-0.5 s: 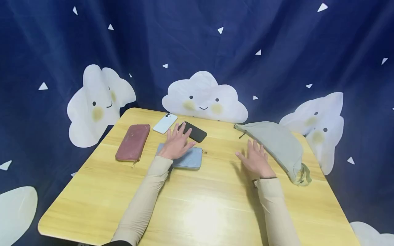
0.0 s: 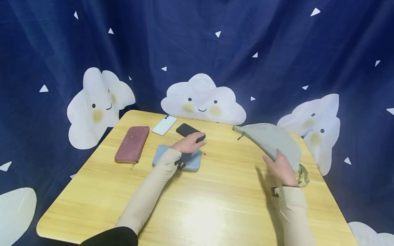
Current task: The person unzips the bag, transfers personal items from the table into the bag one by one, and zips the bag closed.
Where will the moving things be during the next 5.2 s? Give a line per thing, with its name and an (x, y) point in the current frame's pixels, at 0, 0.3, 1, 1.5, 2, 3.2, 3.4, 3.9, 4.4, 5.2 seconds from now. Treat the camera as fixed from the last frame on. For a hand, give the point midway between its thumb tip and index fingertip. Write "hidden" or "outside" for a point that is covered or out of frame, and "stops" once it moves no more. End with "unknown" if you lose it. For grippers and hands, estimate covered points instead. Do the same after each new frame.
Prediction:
grey-green fabric waist bag: (276, 142) (276, 142) (277, 143) (276, 143) (277, 143) (279, 145) (280, 145) (279, 147) (277, 148) (272, 151)
left hand: (205, 138) (213, 135) (227, 132) (230, 129) (235, 128) (239, 128) (239, 129) (238, 134) (238, 135) (232, 139)
right hand: (271, 152) (286, 156) (297, 164) (290, 167) (290, 169) (299, 171) (298, 170) (299, 171) (300, 170) (296, 172)

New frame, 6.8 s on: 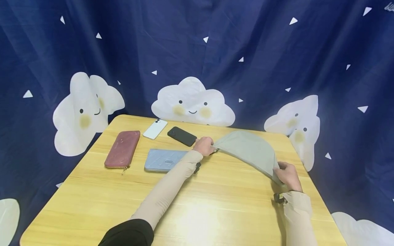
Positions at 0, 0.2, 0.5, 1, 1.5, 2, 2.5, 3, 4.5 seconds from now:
grey-green fabric waist bag: (251, 149) (250, 149) (248, 149) (244, 148) (242, 148) (240, 146) (235, 142) stops
left hand: (211, 149) (211, 150) (209, 152) (208, 155) (207, 159) stops
right hand: (277, 167) (277, 166) (274, 163) (250, 151) (233, 156) (230, 155) (226, 154) (216, 158) (213, 162)

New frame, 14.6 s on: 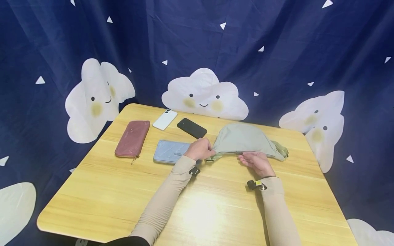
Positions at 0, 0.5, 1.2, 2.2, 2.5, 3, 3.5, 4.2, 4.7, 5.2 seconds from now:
right hand: (241, 155) (242, 155) (244, 155) (246, 154) (247, 154) (248, 154) (250, 155) stops

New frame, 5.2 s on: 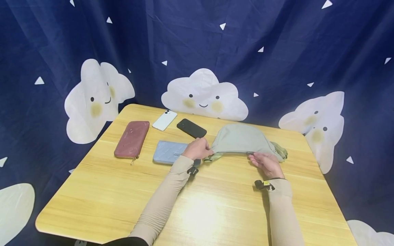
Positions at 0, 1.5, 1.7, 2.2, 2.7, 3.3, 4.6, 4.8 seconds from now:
right hand: (253, 155) (256, 155) (256, 155) (258, 155) (259, 155) (260, 155) stops

